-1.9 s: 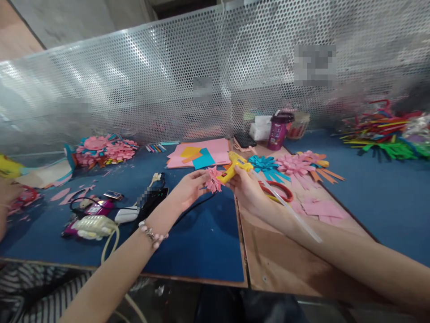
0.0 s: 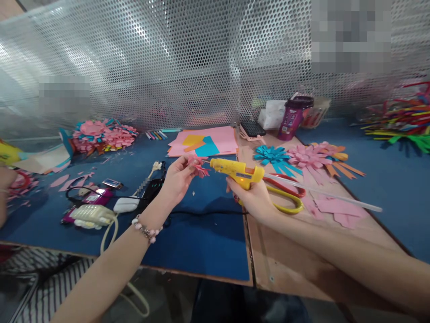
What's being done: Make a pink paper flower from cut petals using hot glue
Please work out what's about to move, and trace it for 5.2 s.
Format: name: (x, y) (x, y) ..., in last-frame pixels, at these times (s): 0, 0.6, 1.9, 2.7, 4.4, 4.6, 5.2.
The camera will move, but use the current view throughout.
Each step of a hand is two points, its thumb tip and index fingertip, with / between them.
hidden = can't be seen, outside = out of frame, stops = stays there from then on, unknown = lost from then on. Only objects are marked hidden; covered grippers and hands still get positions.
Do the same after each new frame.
small pink paper flower: (199, 167) (198, 168) (197, 167) (197, 164) (144, 144) (157, 148) (228, 187)
yellow hot glue gun: (237, 171) (239, 173) (238, 175) (228, 182) hidden (121, 161) (121, 161)
left hand: (199, 162)/(195, 164) (203, 168)/(196, 163) (200, 165)/(194, 163) (198, 161)/(196, 159) (144, 143)/(136, 145) (156, 145)/(149, 147) (230, 182)/(226, 181)
right hand: (227, 178)/(229, 189) (229, 181)/(232, 188) (230, 184)/(231, 185) (227, 189)/(230, 191) unknown

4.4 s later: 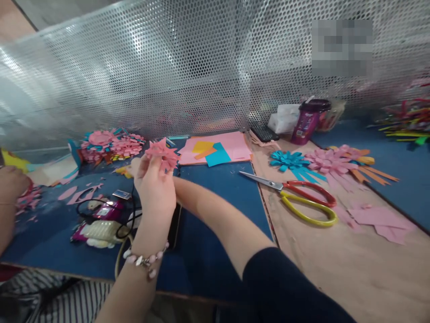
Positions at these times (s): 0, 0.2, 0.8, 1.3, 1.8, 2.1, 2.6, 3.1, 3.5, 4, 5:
small pink paper flower: (163, 155) (179, 159) (255, 199) (264, 204) (266, 205) (268, 206) (268, 207) (266, 209) (265, 210) (270, 216) (270, 219)
left hand: (164, 154)/(155, 156) (178, 156)/(170, 158) (259, 194)/(252, 193) (267, 197)/(262, 195) (266, 201)/(260, 196) (266, 202)/(261, 199) (266, 202)/(262, 200) (264, 202)/(260, 200) (264, 202)/(261, 200) (270, 208)/(266, 207) (270, 211)/(265, 210)

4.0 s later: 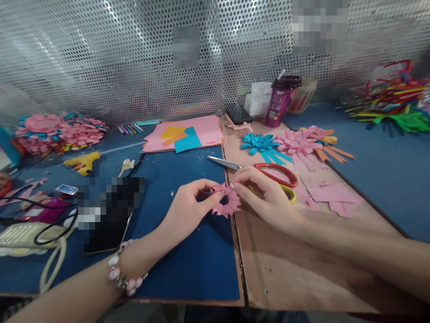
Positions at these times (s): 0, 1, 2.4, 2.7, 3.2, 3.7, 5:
left hand: (225, 192)/(224, 191) (226, 195)/(223, 195) (219, 196)/(225, 196) (222, 198)/(228, 196) (221, 200)/(230, 198) (220, 196)/(222, 194) (227, 202)/(227, 201)
right hand: (234, 185)/(233, 188) (232, 186)/(228, 189) (233, 198)/(227, 198) (237, 198)/(227, 198) (238, 200)/(228, 198) (231, 199)/(229, 198) (234, 199)/(233, 203)

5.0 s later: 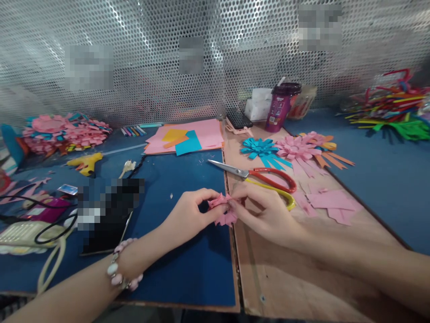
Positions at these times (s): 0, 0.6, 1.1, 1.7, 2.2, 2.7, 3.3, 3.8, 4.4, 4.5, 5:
small pink paper flower: (224, 208) (225, 216) (223, 206) (217, 203) (214, 198) (231, 232) (222, 203) (202, 180) (206, 183) stops
scissors with red and yellow handles: (251, 176) (251, 176) (251, 176) (245, 178) (249, 178) (230, 179) (255, 158) (259, 175) (266, 199) stops
left hand: (225, 206)/(225, 205) (227, 210)/(222, 218) (225, 201)/(222, 216) (223, 199)/(219, 207) (220, 192)/(225, 193) (243, 231)/(240, 232) (224, 194)/(232, 197) (207, 173)/(207, 173) (209, 177)/(205, 178) stops
right hand: (232, 203)/(231, 207) (229, 202)/(233, 211) (225, 196)/(229, 200) (234, 176)/(241, 193) (252, 184)/(267, 183) (237, 202)/(236, 185) (259, 186)/(258, 158) unknown

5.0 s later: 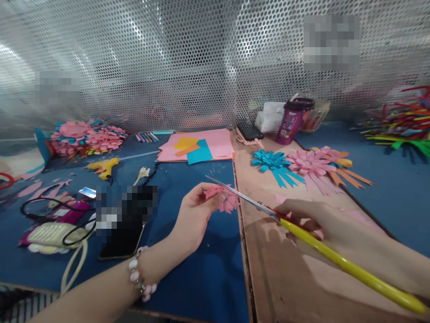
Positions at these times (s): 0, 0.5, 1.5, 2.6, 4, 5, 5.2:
scissors with red and yellow handles: (279, 218) (279, 219) (277, 222) (283, 201) (282, 219) stops
left hand: (227, 194)/(218, 194) (227, 194)/(220, 196) (227, 195)/(224, 195) (225, 190)/(223, 192) (229, 198)/(228, 199) stops
right hand: (289, 232)/(275, 222) (289, 234)/(274, 225) (281, 235)/(283, 240) (278, 214)/(275, 213) (286, 224)/(290, 234) (282, 223)/(296, 238) (285, 224)/(297, 239)

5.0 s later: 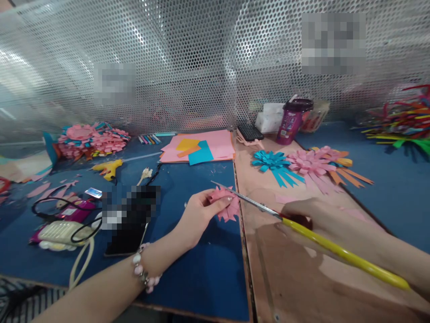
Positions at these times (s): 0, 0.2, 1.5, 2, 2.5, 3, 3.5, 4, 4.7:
scissors with red and yellow handles: (282, 218) (282, 218) (286, 200) (285, 213) stops
left hand: (231, 198)/(231, 198) (232, 197)/(231, 197) (230, 196)/(229, 195) (230, 196)/(225, 200) (230, 197)/(226, 200) (229, 196)/(225, 201) (232, 199)/(227, 200) (232, 200)/(222, 196) (231, 197)/(222, 199)
right hand: (282, 221)/(295, 236) (284, 222)/(296, 237) (287, 205)/(283, 206) (296, 217)/(294, 226) (295, 218)/(295, 227) (292, 219)/(294, 228) (297, 221)/(294, 228) (298, 218)/(300, 232) (293, 216)/(302, 232)

